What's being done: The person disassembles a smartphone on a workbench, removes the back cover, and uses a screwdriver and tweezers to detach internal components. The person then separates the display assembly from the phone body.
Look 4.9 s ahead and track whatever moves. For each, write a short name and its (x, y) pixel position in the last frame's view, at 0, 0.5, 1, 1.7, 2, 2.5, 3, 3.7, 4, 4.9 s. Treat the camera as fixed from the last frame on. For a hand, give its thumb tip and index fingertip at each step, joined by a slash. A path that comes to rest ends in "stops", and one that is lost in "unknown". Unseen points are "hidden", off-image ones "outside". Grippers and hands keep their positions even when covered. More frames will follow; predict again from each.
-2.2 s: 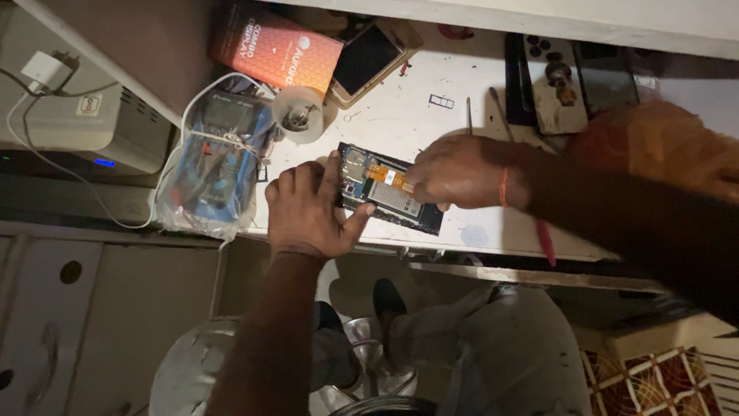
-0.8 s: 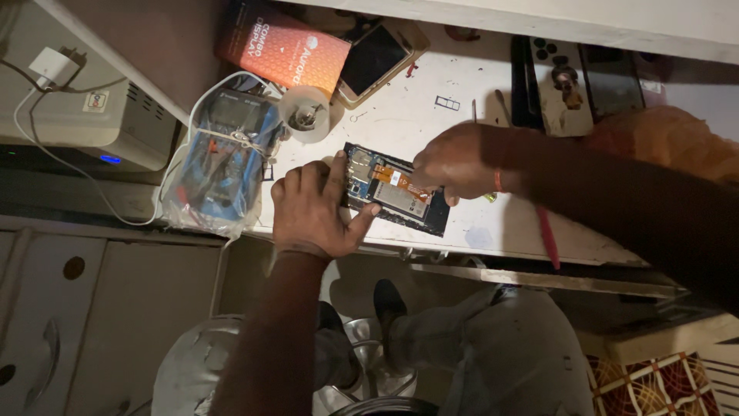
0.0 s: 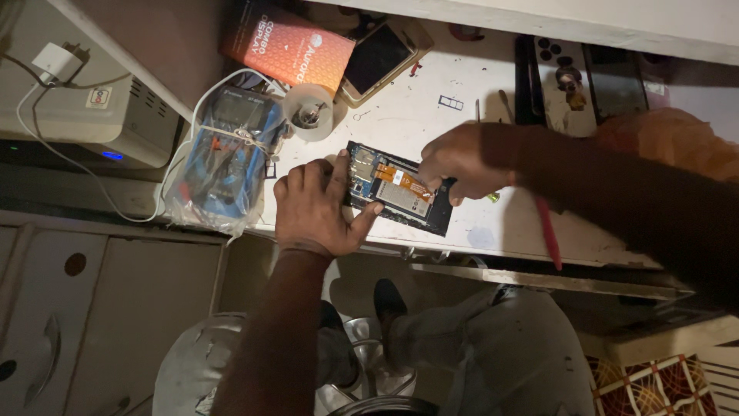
small black plastic speaker cover: hidden hidden (482, 155) (502, 155) stops
right hand: (455, 206)/(441, 189) (449, 180)/(434, 178) (493, 173)/(499, 156) (493, 175)/(521, 168) (489, 166)/(510, 160) (453, 188)/(453, 189) (463, 175)/(453, 185) (497, 168)/(452, 188) (485, 175)/(447, 190) (482, 175)/(441, 191)

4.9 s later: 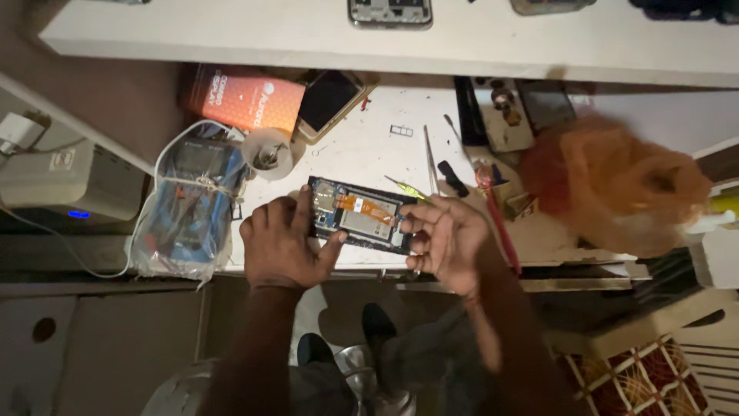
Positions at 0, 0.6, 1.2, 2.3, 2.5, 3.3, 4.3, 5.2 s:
right hand: (439, 194)/(404, 213) (445, 198)/(403, 214) (445, 195)/(403, 214) (412, 225)/(424, 188) (394, 264)/(413, 194) (390, 260)/(407, 203) (395, 260)/(401, 215) (388, 246)/(407, 196)

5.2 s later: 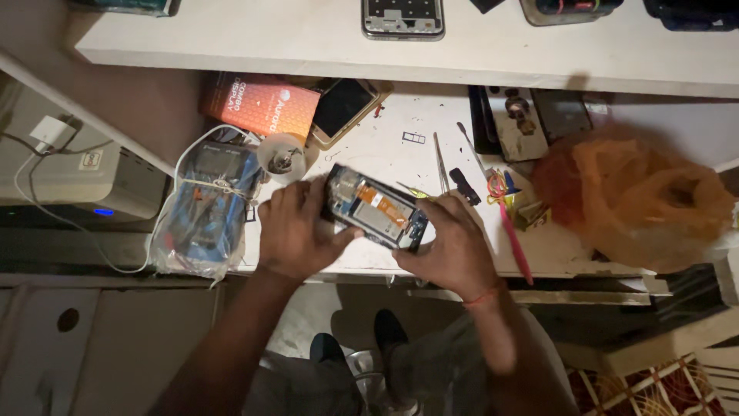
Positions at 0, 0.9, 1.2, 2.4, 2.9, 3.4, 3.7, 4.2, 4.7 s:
left hand: (360, 236)/(320, 177) (357, 205)/(357, 206) (366, 204)/(356, 204) (368, 210)/(361, 203) (370, 214)/(367, 204) (366, 213)/(364, 204) stops
right hand: (399, 251)/(418, 203) (378, 248)/(418, 211) (380, 250)/(417, 215) (417, 227)/(418, 215) (420, 226)/(420, 220) (420, 226)/(421, 218) (417, 228)/(418, 219) (421, 225)/(418, 217) (436, 217)/(425, 209)

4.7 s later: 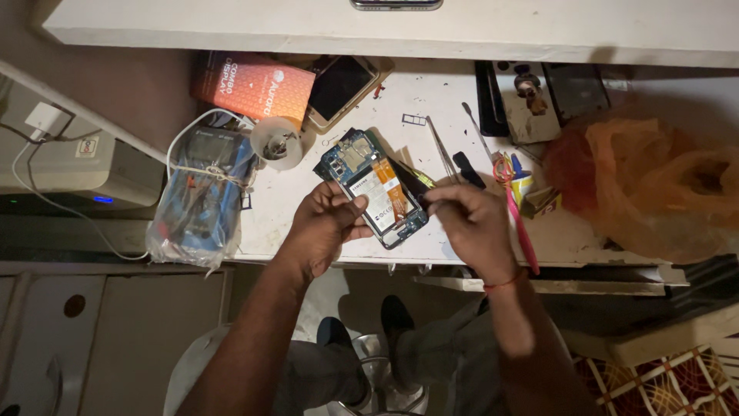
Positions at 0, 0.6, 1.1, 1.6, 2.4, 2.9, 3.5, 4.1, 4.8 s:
silver perforated tweezers: (442, 150) (444, 152) (480, 121) (465, 163) (466, 191) (470, 192) (469, 193) (467, 192) (474, 190)
right hand: (439, 204)/(428, 196) (448, 169)/(454, 163) (474, 155)/(468, 161) (452, 192)/(451, 170) (445, 202)/(444, 189) (442, 205)/(444, 193) (441, 206)/(445, 190) (447, 207)/(449, 189) (450, 203)/(453, 190)

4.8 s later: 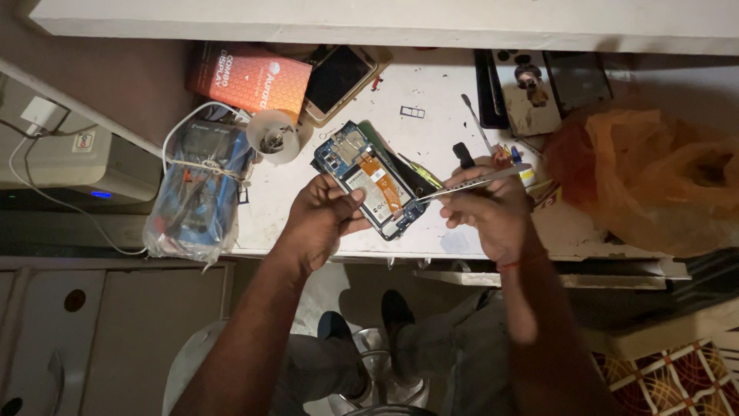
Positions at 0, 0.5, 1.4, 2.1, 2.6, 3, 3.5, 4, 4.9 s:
right hand: (449, 196)/(452, 183) (444, 197)/(446, 183) (445, 194)/(446, 180) (439, 202)/(440, 190) (439, 198)/(440, 183) (438, 197)/(440, 185) (434, 201)/(437, 192) (434, 199)/(438, 187) (426, 199)/(429, 195)

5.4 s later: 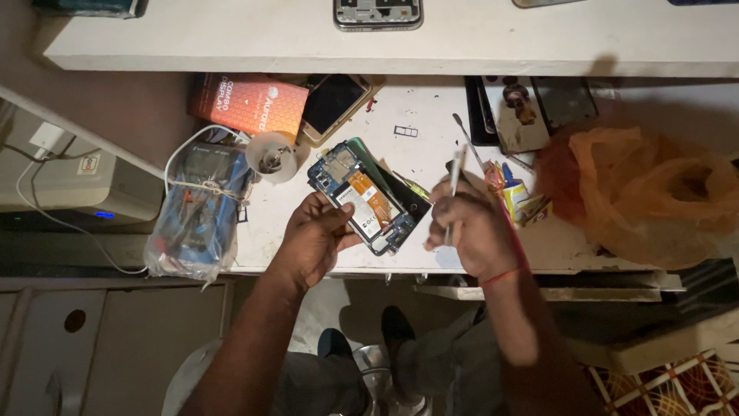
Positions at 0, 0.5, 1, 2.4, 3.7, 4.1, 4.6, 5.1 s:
opened smartphone body with battery and orange flex cable: (361, 199) (357, 198) (357, 198) (356, 198) (356, 196) (356, 197) (353, 194) (345, 183)
silver perforated tweezers: (454, 188) (427, 198) (423, 195) (427, 192) (430, 190) (418, 192) (416, 193) (412, 210)
left hand: (350, 206)/(348, 197) (350, 212)/(350, 194) (351, 214)/(354, 196) (349, 211)/(350, 195) (345, 208)/(346, 194) (342, 210)/(342, 195) (335, 205)/(338, 194) (324, 188)/(329, 180)
right hand: (446, 211)/(436, 197) (408, 226)/(407, 215) (402, 224)/(407, 217) (404, 226)/(409, 215) (411, 214)/(414, 202) (414, 215)/(408, 208) (418, 216)/(407, 204) (395, 230)/(398, 220)

